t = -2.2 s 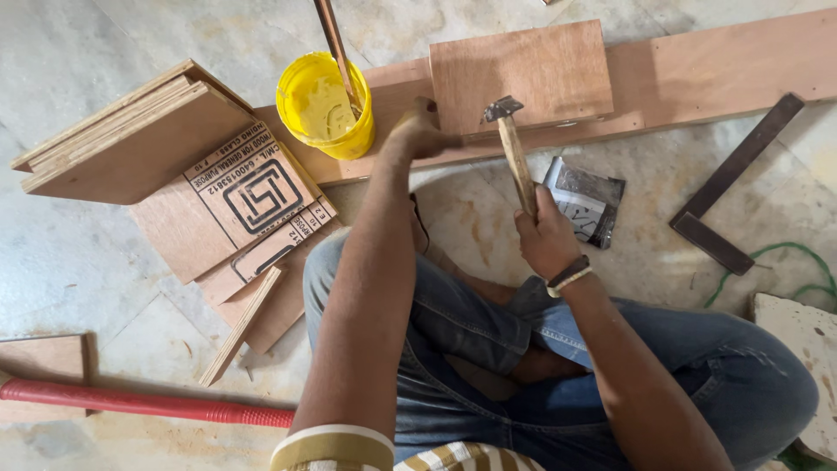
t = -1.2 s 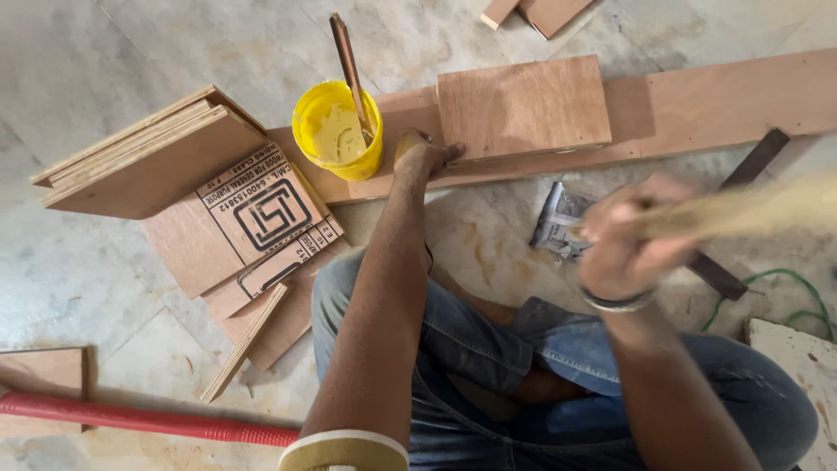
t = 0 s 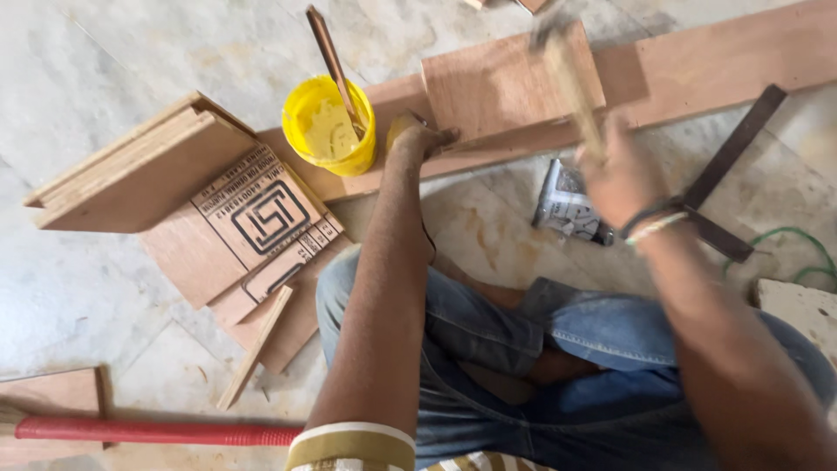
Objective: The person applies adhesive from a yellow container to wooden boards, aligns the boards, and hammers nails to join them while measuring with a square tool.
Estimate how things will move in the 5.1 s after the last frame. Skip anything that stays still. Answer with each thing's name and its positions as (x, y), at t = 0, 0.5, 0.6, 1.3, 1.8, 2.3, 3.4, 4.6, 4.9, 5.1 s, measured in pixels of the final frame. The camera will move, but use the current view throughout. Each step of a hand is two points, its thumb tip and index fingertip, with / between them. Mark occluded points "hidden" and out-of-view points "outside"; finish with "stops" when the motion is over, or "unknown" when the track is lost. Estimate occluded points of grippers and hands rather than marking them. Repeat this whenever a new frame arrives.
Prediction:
wooden-handled hammer: (577, 98) (589, 94) (644, 92) (673, 178) (646, 170) (638, 177) (616, 188) (615, 189) (614, 191) (621, 193)
plastic packet of nails: (575, 204) (575, 204) (575, 204) (617, 209) (607, 200) (605, 202) (592, 203) (589, 204) stops
left hand: (459, 138)/(422, 129) (458, 139)/(431, 136) (455, 130)/(434, 117) (540, 243)/(547, 235) (541, 238)/(540, 230) (538, 233)/(541, 226) (547, 231)/(540, 229) (539, 217)/(531, 219) (537, 222)/(523, 222) (538, 212)/(526, 216)
right hand: (584, 161)/(596, 144) (599, 159)/(614, 144) (641, 156)/(655, 144) (671, 219)/(683, 219) (654, 210)/(662, 208) (645, 213)/(657, 212) (629, 225)/(642, 223) (628, 227)/(639, 218) (627, 227)/(637, 215) (631, 225)/(647, 224)

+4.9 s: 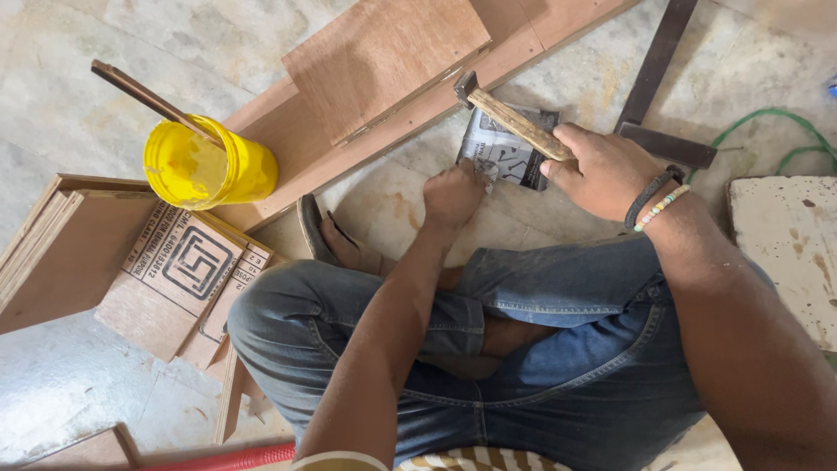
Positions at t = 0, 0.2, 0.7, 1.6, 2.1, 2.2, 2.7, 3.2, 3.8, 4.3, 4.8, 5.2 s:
wooden-handled hammer: (523, 127) (530, 127) (535, 113) (472, 61) (466, 62) (453, 96) (480, 77) outside (424, 101) (429, 99) (429, 102) (435, 105)
rectangular plywood panel: (385, 59) (385, 59) (385, 59) (385, 59) (385, 59) (385, 59) (385, 59) (373, 31) (367, 22) (368, 23) (380, 38) (375, 32)
plastic packet of nails: (507, 145) (509, 149) (482, 135) stops
small metal nail: hidden hidden (398, 43) (409, 54) (408, 54) (407, 54) (403, 51) (408, 58) hidden hidden hidden hidden
left hand: (479, 173)/(465, 176) (474, 163)/(466, 170) (388, 54)/(393, 43) (405, 59)/(403, 55) (404, 60)/(401, 55) (405, 61)/(400, 55) (403, 69)/(386, 40) (397, 102)/(332, 33) (390, 95)/(325, 27) (388, 97)/(329, 27) (394, 98)/(334, 32) (400, 100)/(339, 37)
right hand: (545, 166)/(560, 145) (549, 162)/(571, 153) (533, 140)/(547, 150) (490, 125)/(487, 83) (483, 124)/(481, 80) (477, 133)/(475, 92) (496, 131)/(500, 118) (492, 91)/(507, 48) (442, 129)/(446, 102) (440, 128)/(449, 107) (456, 124)/(460, 111) (464, 109)/(466, 102)

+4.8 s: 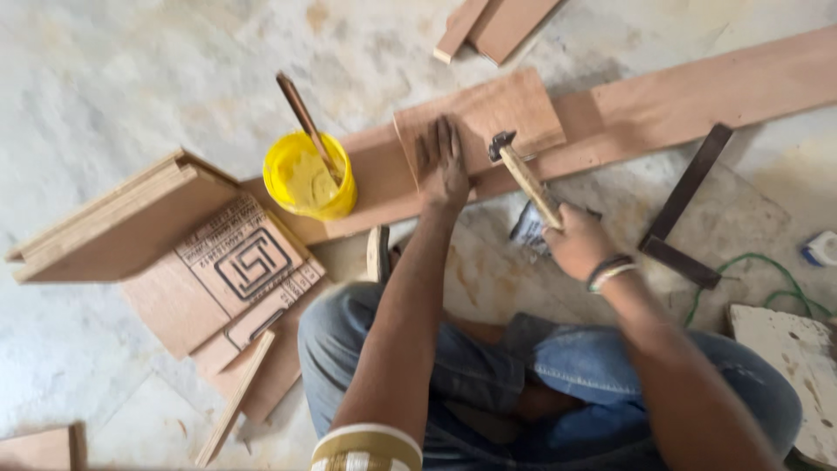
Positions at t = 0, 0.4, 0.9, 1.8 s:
wooden-handled hammer: (528, 186) (537, 189) (553, 188) (674, 241)
rectangular plywood panel: (479, 130) (475, 124) (477, 127) (486, 156)
left hand: (473, 176)/(446, 116) (476, 178)/(448, 120) (472, 180)/(448, 124) (459, 173)/(420, 154)
right hand: (547, 207)/(552, 198) (560, 198)/(564, 193) (557, 228)/(566, 209) (598, 216)/(609, 213)

